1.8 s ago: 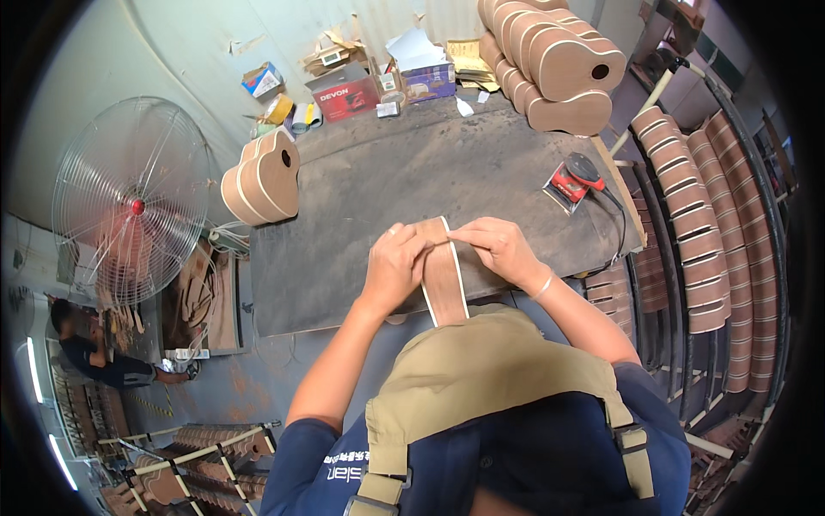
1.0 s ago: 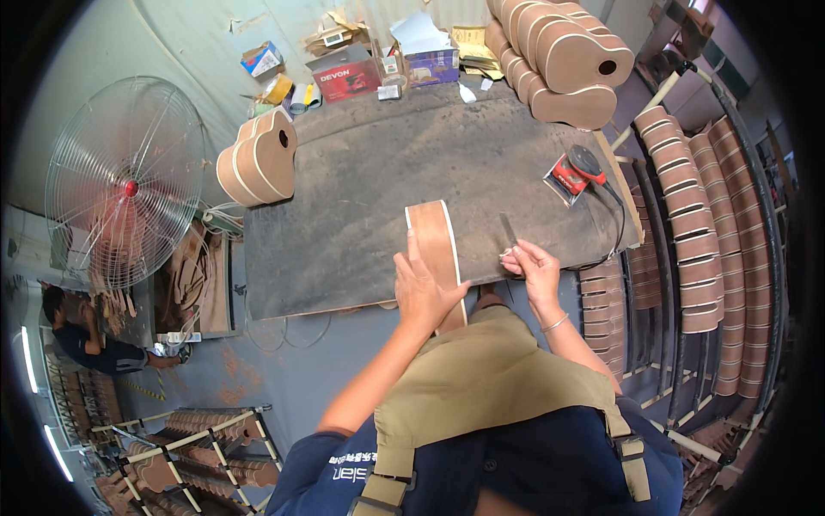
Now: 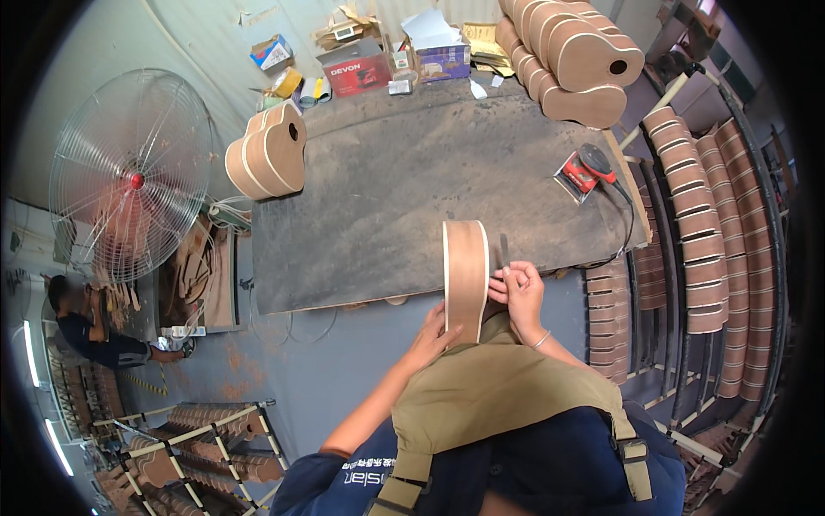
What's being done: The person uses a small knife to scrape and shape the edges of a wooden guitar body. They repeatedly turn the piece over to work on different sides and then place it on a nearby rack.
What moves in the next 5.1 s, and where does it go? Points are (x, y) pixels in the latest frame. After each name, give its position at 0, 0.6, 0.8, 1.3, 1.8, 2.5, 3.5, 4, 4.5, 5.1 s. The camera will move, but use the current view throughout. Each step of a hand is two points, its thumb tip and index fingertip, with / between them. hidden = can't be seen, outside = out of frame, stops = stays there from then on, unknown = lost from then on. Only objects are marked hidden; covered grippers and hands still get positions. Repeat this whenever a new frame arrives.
wooden guitar body with white edging: (465, 281) (468, 242) (468, 242) (468, 242) (468, 242) (468, 242) (468, 242) (468, 242) (476, 267) (459, 293)
small metal scraping knife: (504, 253) (458, 204) (440, 210) (441, 222) (456, 289) (465, 216) (472, 293) (467, 265) (523, 258) (452, 245)
left hand: (461, 328)/(458, 309) (439, 238)/(405, 206) (424, 214)/(422, 203) (423, 231)/(428, 226) (437, 299)/(447, 288) (447, 225)/(446, 223) (452, 305)/(463, 295) (450, 280)/(455, 271) (451, 247)/(484, 229) (472, 343)/(431, 321)
right hand: (505, 268)/(507, 264) (475, 206)/(474, 203) (462, 208)/(459, 209) (460, 220)/(458, 218) (483, 295)/(468, 289) (490, 224)/(478, 217) (495, 306)/(482, 292) (495, 275)/(481, 259) (534, 275)/(529, 267) (470, 254)/(466, 251)

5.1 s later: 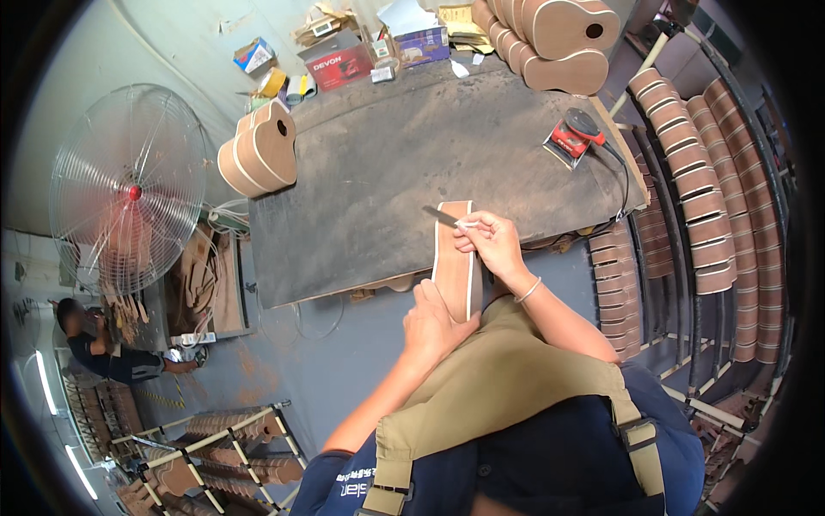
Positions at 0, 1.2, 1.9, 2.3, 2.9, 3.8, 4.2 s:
wooden guitar body with white edging: (456, 263) (474, 242) stops
small metal scraping knife: (446, 218) (452, 217) (450, 219) (454, 226) (464, 232) (469, 213) (473, 242)
left hand: (475, 315)/(432, 296) (439, 224)/(437, 223) (434, 224)/(432, 224) (437, 234)/(439, 230) (447, 240)/(450, 238) (451, 214)/(452, 213) (451, 253)/(463, 241)
right hand: (465, 226)/(461, 224) (466, 214)/(467, 215) (467, 214)/(461, 213) (475, 225)/(465, 218) (488, 233)/(481, 227) (492, 214)/(477, 203) (501, 253)/(484, 239)

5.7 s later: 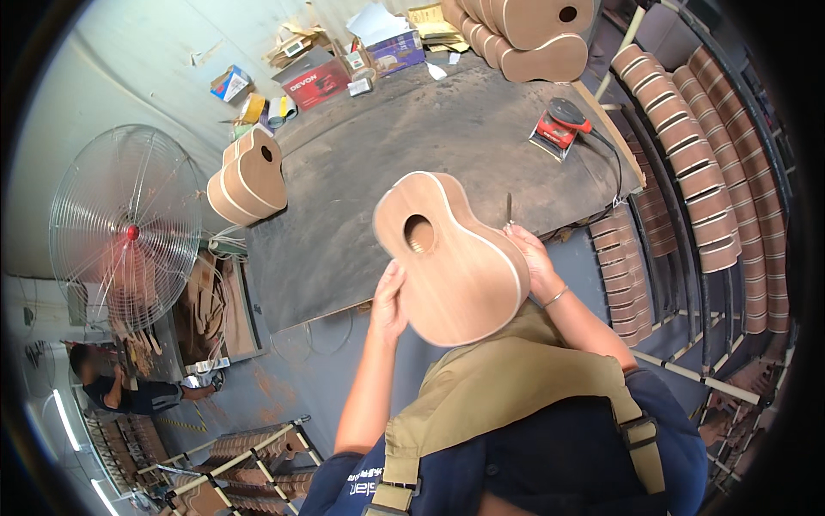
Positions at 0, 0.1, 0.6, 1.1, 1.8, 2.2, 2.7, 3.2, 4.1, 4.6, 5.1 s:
wooden guitar body with white edging: (451, 261) (466, 251) (470, 276) (458, 259) (458, 259) (458, 259) (458, 259) (458, 259) (458, 259) (458, 259) (457, 276)
small metal scraping knife: (509, 213) (493, 210) (501, 260) (432, 215) (429, 223) (451, 285) (449, 215) (450, 222) (450, 215) (476, 297) (520, 243)
left hand: (416, 273)/(413, 249) (426, 266)/(430, 251) (480, 309)/(447, 272) (423, 227)/(415, 214) (416, 232)/(419, 230) (433, 298)/(443, 288) (436, 218)/(435, 216) (436, 233)/(436, 231) (437, 231)/(438, 228) (461, 300)/(457, 285) (448, 257)/(401, 232)
right hand: (508, 230)/(503, 230) (493, 229)/(490, 229) (503, 269)/(501, 272) (445, 213)/(446, 212) (445, 224)/(441, 221) (471, 291)/(469, 289) (462, 206)/(454, 206) (471, 225)/(453, 221) (477, 228)/(458, 215) (502, 289)/(491, 286) (521, 259)/(513, 249)

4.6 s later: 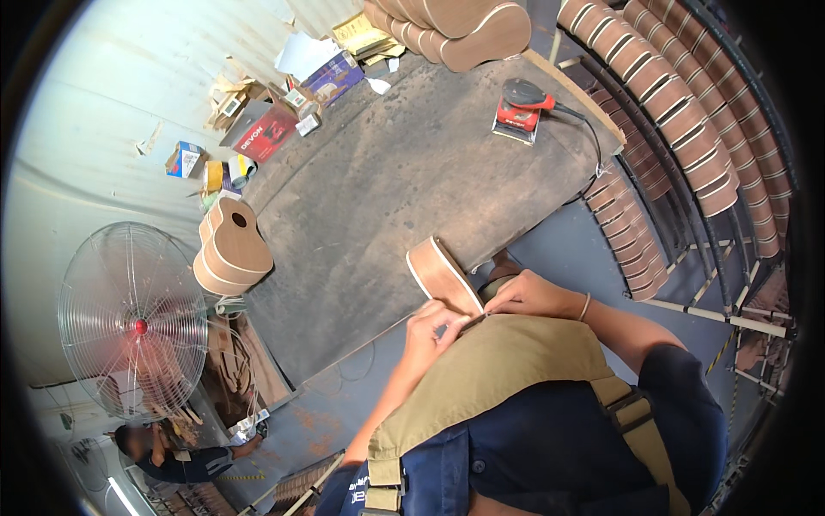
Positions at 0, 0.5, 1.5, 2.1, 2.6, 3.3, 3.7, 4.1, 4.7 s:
wooden guitar body with white edging: (443, 280) (450, 302) (430, 239) (429, 243) (427, 241) (433, 238) (434, 239) (431, 237) (435, 232)
small metal scraping knife: (474, 316) (506, 250) (385, 188) (428, 213) (449, 314) (408, 176) (430, 184) (474, 211) (466, 281)
left hand: (461, 324)/(453, 310) (437, 284)/(385, 271) (394, 211)/(370, 201) (382, 213)/(365, 203) (379, 202)/(365, 190) (445, 262)/(402, 259) (445, 259)/(404, 255) (441, 255)/(404, 249) (440, 247)/(402, 248)
right hand: (499, 302)/(487, 301) (510, 267)/(500, 257) (393, 185)/(386, 186) (435, 211)/(428, 212) (459, 304)/(452, 302) (411, 174)/(405, 178) (433, 187)/(428, 187) (474, 216)/(471, 210) (467, 286)/(461, 282)

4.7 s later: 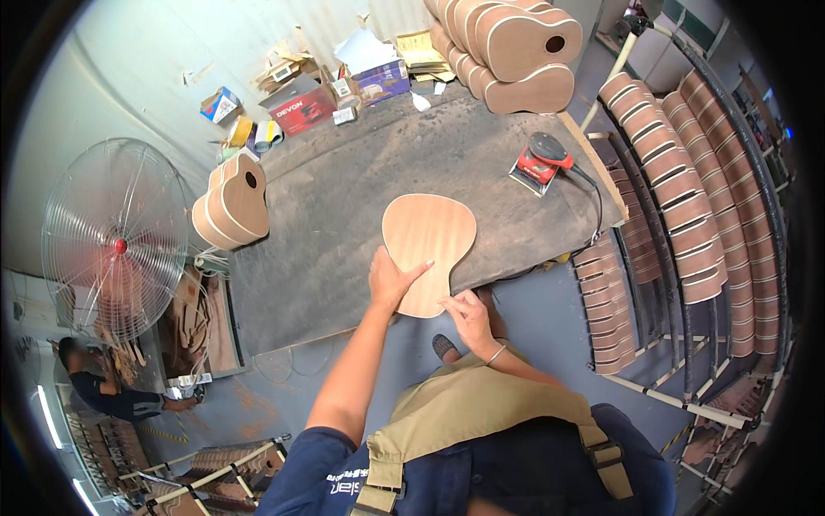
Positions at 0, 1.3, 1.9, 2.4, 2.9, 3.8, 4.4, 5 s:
wooden guitar body with white edging: (428, 250) (439, 267) (434, 265) (436, 270) (437, 265) (432, 260) (435, 261) (423, 254)
small metal scraping knife: (443, 303) (460, 207) (412, 218) (484, 249) (460, 224) (468, 215) (455, 280) (439, 328)
left hand: (428, 265)/(392, 256) (411, 245)/(385, 225) (410, 247)/(385, 227) (407, 241)/(381, 225) (407, 271)/(399, 235) (419, 276)/(408, 247) (419, 276)/(409, 247) (396, 278)/(373, 270)
right hand: (443, 308)/(438, 303) (466, 210)/(458, 208) (416, 222)/(409, 223) (484, 255)/(479, 251) (462, 226)/(456, 225) (472, 217)/(466, 213) (458, 284)/(454, 277) (440, 336)/(436, 329)

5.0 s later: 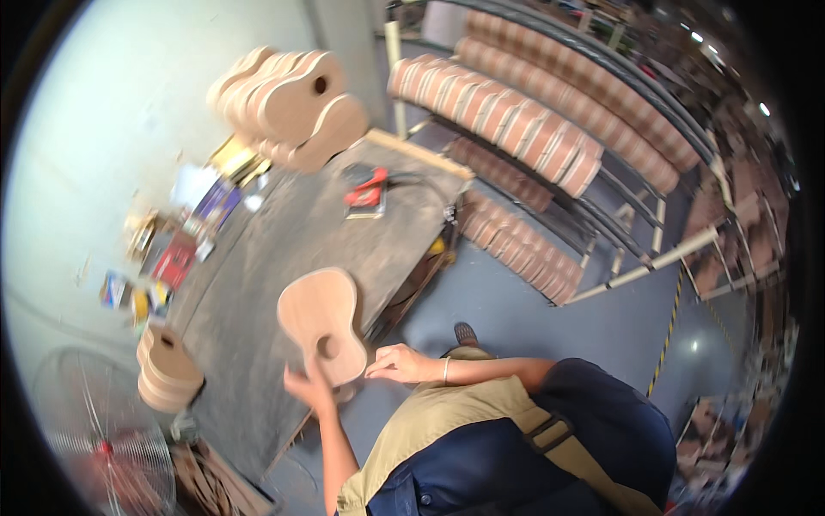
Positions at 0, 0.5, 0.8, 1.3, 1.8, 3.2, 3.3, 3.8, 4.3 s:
wooden guitar body with white edging: (322, 322) (391, 269) (601, 215) (600, 172) (605, 187) stops
small metal scraping knife: (370, 373) (481, 334) (537, 326) (589, 335) (542, 306) (376, 269) (368, 283) (342, 311) (367, 293)
wooden guitar body with white edging: (171, 362) (171, 362) (171, 362) (171, 362) (171, 362) (180, 343) (204, 355) (336, 408) (350, 359)
left hand: (315, 355)/(296, 359) (371, 323)/(350, 319) (575, 249)/(551, 226) (602, 195)/(596, 173) (482, 273)/(468, 259) (202, 354)/(165, 357) (201, 363)/(164, 366) (305, 395)/(281, 390) (319, 324)/(305, 333)
right hand: (375, 379)/(370, 375) (478, 337)/(475, 334) (535, 323)/(533, 322) (584, 334)/(585, 334) (539, 308)/(539, 305) (383, 274)/(377, 267) (375, 285)/(371, 282) (350, 316)/(347, 315) (372, 300)/(371, 302)

